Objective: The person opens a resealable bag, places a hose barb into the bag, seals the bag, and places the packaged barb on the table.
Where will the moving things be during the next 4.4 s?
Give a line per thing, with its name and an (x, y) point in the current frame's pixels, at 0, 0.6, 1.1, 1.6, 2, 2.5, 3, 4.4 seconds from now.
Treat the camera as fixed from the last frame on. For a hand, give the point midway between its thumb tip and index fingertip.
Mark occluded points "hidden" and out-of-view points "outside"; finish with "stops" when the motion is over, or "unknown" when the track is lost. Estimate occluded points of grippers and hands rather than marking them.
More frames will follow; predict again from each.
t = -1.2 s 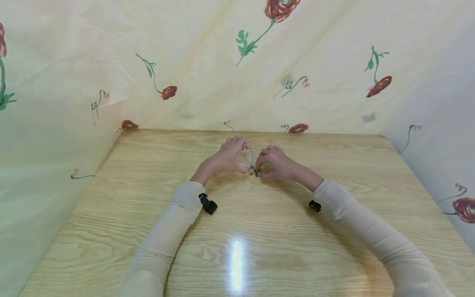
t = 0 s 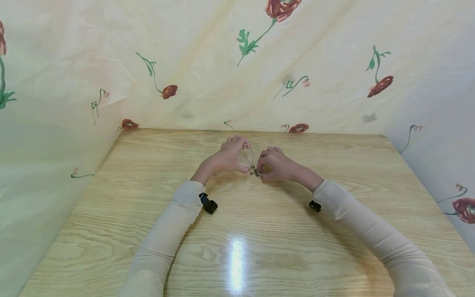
small metal hose barb: (259, 173) (260, 173) (261, 171) (262, 167) (262, 163) (262, 158) (260, 153) (249, 150)
right hand: (270, 175) (271, 175) (271, 173) (271, 168) (271, 164) (270, 158) (268, 154) (258, 152)

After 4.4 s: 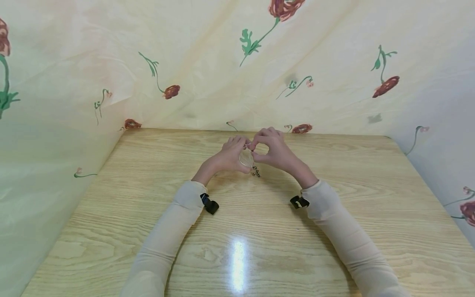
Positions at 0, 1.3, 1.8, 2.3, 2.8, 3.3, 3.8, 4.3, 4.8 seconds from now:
right hand: (260, 152) (259, 154) (259, 153) (259, 153) (262, 154) (267, 156) (271, 163) (271, 170) (269, 175)

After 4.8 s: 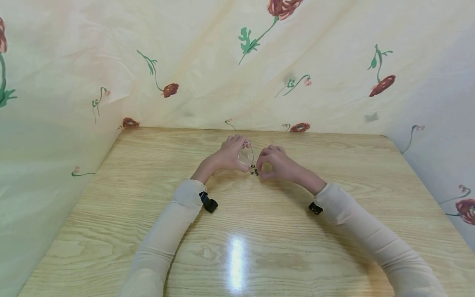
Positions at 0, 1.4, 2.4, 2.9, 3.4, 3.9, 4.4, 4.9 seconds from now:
small metal hose barb: (257, 173) (257, 175) (258, 175) (258, 174) (261, 173) (262, 169) (262, 163) (261, 159)
right hand: (268, 173) (266, 179) (266, 179) (268, 178) (270, 175) (272, 169) (271, 164) (270, 160)

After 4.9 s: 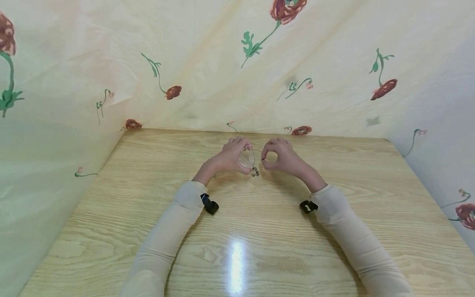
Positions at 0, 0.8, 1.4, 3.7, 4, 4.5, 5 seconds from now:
small metal hose barb: (263, 161) (261, 154) (253, 151) hidden hidden hidden hidden
right hand: (271, 162) (269, 155) (262, 152) (258, 155) (258, 155) (260, 156) (266, 158)

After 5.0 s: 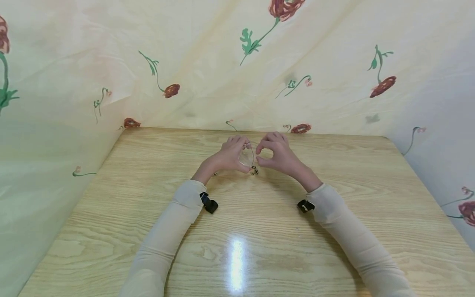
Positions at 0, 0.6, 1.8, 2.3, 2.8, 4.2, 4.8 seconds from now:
right hand: (265, 157) (269, 164) (268, 172) (267, 175) stops

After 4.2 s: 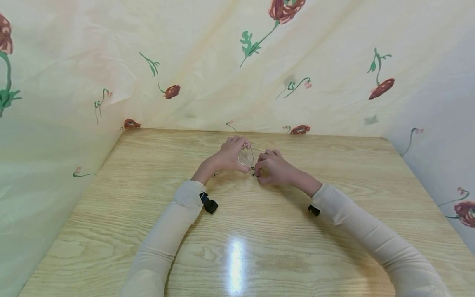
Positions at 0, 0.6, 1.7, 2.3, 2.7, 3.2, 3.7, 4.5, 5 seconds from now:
small metal hose barb: (257, 175) (258, 174) (260, 169) (258, 163) (257, 156) (258, 152) stops
right hand: (267, 179) (268, 179) (269, 170) (266, 163) (266, 158) (266, 154) stops

